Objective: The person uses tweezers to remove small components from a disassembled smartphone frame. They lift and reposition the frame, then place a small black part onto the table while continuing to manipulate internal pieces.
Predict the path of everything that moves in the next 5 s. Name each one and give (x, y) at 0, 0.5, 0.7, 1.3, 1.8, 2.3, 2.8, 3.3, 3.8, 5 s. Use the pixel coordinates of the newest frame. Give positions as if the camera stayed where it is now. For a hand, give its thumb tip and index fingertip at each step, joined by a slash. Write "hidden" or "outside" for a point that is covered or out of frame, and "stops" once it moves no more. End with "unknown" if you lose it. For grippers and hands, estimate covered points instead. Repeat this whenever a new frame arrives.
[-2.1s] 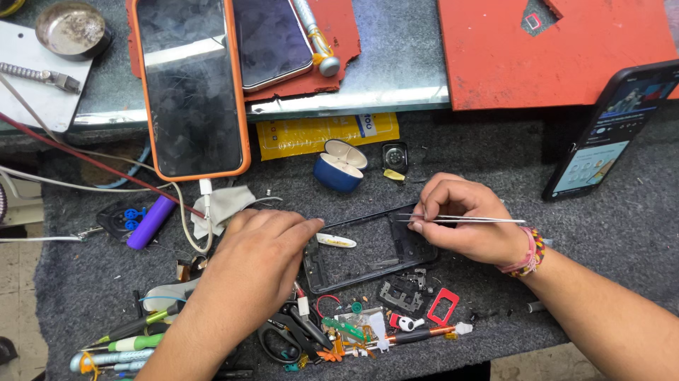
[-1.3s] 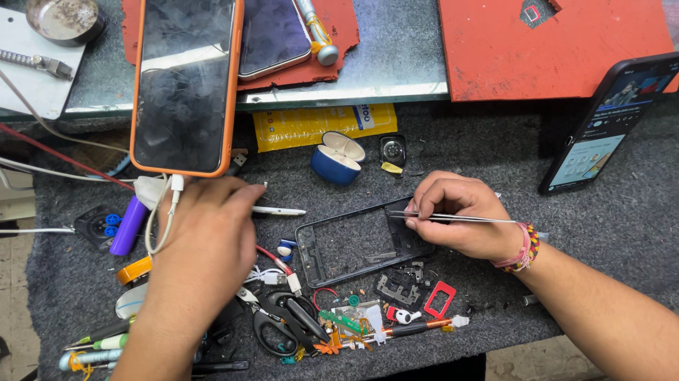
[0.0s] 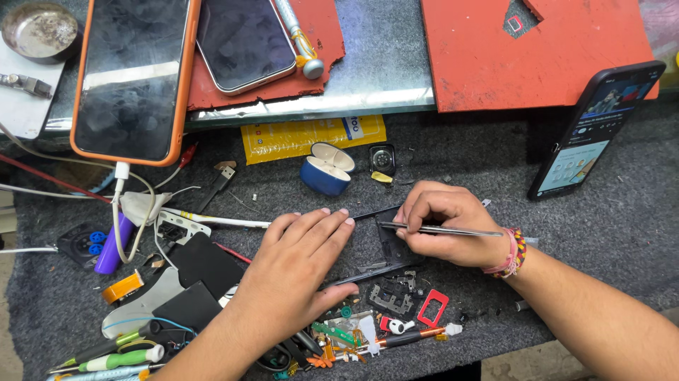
metal tweezers: (440, 230) (440, 228) (440, 232) (433, 241) (431, 243) (445, 233) (438, 238) (438, 234) (436, 230) (441, 224)
right hand: (405, 237)/(416, 234) (403, 234)/(414, 231) (401, 237)/(414, 234) (392, 237)/(408, 239) (389, 234)/(408, 237) (400, 220)/(419, 224) (400, 236)/(413, 234) (398, 232)/(416, 232) (397, 231)/(415, 230) (402, 227)/(421, 227)

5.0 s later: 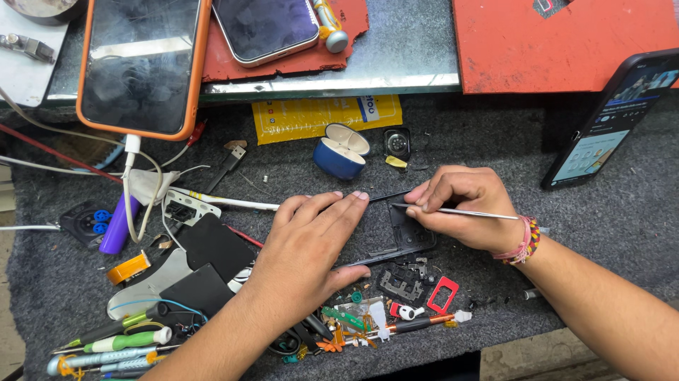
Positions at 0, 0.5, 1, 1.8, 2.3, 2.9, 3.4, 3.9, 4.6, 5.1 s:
metal tweezers: (455, 212) (445, 216) (451, 220) (452, 225) (448, 225) (446, 232) (453, 231) (462, 221) (449, 230) (437, 240)
left hand: (366, 276)/(361, 197) (364, 277)/(361, 198) (363, 277)/(361, 198) (363, 278)/(359, 196) (364, 277)/(359, 195) (366, 277)/(359, 194) (372, 261)/(367, 199) (352, 235)/(345, 228) (352, 250)/(348, 243) (362, 254)/(360, 245)
right hand: (414, 214)/(434, 215) (407, 220)/(424, 220) (413, 222)/(429, 220) (411, 218)/(429, 220) (409, 222)/(426, 222) (406, 221)/(423, 225) (409, 235)/(426, 230) (425, 229)/(435, 220) (418, 249)/(427, 238) (409, 259)/(417, 246)

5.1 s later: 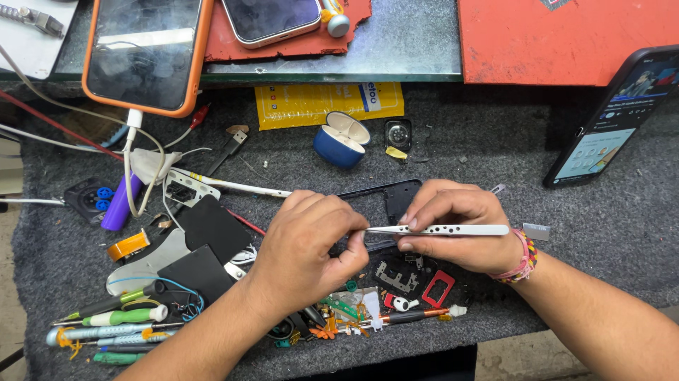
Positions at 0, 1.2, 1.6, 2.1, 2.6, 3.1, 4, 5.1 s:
metal tweezers: (437, 230) (461, 196) (459, 193) (461, 192) (391, 261) (384, 260) stops
dark blue smartphone frame: (360, 220) (360, 220) (360, 220) (371, 225) (377, 226) stops
left hand: (361, 240)/(359, 231) (320, 212)/(310, 205) (278, 187)/(279, 159) (312, 240)/(317, 210) (314, 251)/(323, 217) (312, 253)/(321, 216) stops
right hand: (408, 247)/(416, 235) (430, 202)/(434, 193) (429, 197)/(433, 190) (429, 197)/(433, 188) (364, 275)/(369, 264) (360, 274)/(363, 261) stops

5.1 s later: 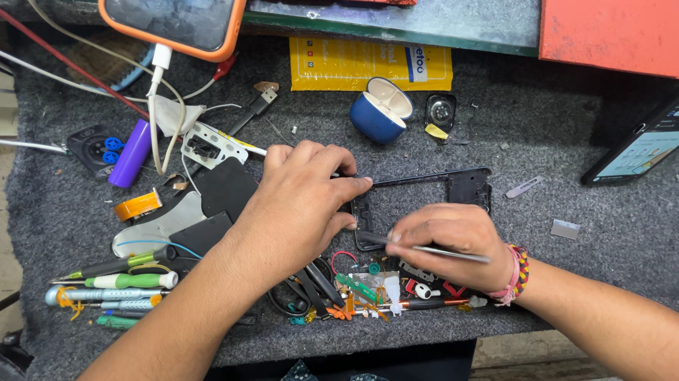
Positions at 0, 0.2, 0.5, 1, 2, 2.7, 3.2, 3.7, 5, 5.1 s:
metal tweezers: (424, 249) (425, 246) (424, 244) (424, 247) (426, 248) (425, 253) (423, 259) (451, 245) (463, 234) (460, 226)
dark blue smartphone frame: (421, 208) (421, 209) (421, 209) (422, 209) (422, 208) (421, 208) (420, 208) (424, 206) (395, 134) (414, 148)
left hand: (352, 229)/(366, 187) (353, 229)/(367, 187) (352, 228)/(366, 187) (351, 228)/(365, 187) (352, 230)/(367, 186) (353, 236)/(367, 186) (352, 236)/(366, 184) (352, 227)/(367, 204) (356, 182)/(369, 144) (354, 187)/(360, 169)
right hand: (397, 254)/(407, 245) (397, 251)/(405, 242) (397, 253)/(403, 243) (399, 259)/(403, 247) (400, 261)/(404, 249) (397, 266)/(401, 253) (390, 268)/(396, 254) (414, 248)/(423, 235) (430, 234)/(436, 228) (425, 229)/(433, 222)

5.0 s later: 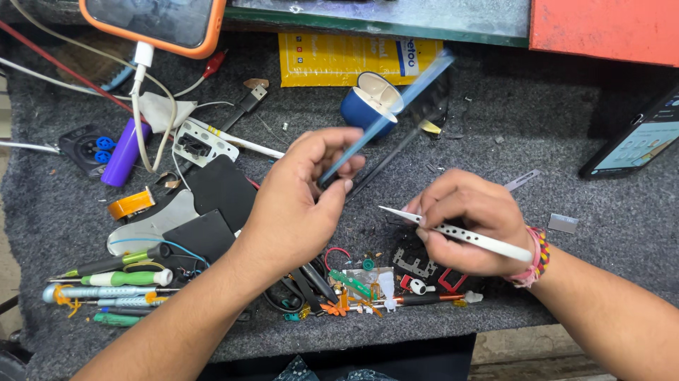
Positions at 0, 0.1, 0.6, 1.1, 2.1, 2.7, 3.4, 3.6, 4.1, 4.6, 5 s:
metal tweezers: (456, 232) (453, 224) (438, 227) (462, 217) (458, 207) (451, 212) (452, 210) (452, 212) (457, 208) (452, 215) (458, 210)
dark blue smartphone frame: (387, 132) (406, 146) (412, 131) (409, 132) (381, 235) (386, 238) (385, 238) stops
left hand: (348, 181)/(360, 142) (347, 185)/(352, 167) (367, 200)/(358, 198) (385, 210)/(386, 224) (403, 262)/(392, 152) (403, 259)/(394, 167) stops
right hand: (423, 232)/(429, 226) (419, 227)/(426, 221) (412, 236)/(417, 228) (433, 221)/(433, 217) (414, 209)/(424, 197) (407, 207)/(420, 202) (409, 207)/(422, 202) (406, 207)/(420, 202) (411, 208)/(425, 203) (407, 209)/(421, 205) (413, 207)/(430, 204)

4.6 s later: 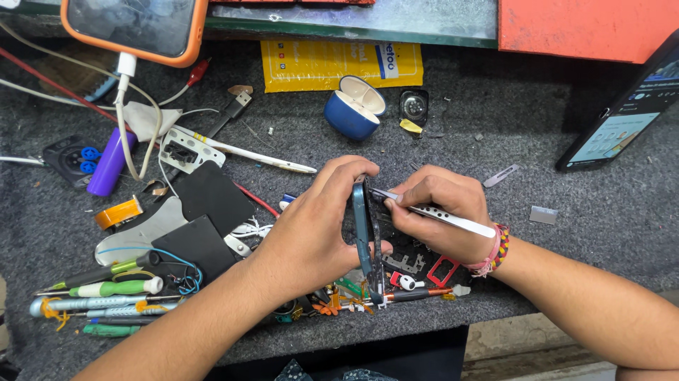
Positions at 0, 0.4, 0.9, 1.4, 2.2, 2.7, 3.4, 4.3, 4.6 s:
metal tweezers: (434, 213) (440, 207) (435, 210) (433, 214) (427, 218) (422, 224) (425, 217) (438, 197) (435, 198)
dark blue smartphone frame: (367, 237) (365, 239) (370, 239) (368, 239) (366, 233) (364, 230) (330, 179) (342, 207) (341, 208)
left hand: (386, 255)/(372, 168) (386, 256)/(371, 168) (387, 254)/(371, 168) (386, 254)/(372, 169) (389, 249)/(370, 167) (389, 247)/(368, 163) (390, 240)/(358, 154) (372, 261)/(363, 164) (366, 264)/(364, 165)
right hand: (391, 209)/(404, 204) (397, 206)/(413, 202) (392, 207)/(405, 203) (390, 210)/(406, 205) (387, 215)/(398, 206) (383, 215)/(388, 207) (389, 213)/(388, 202) (390, 205)/(396, 190) (392, 209)/(394, 195)

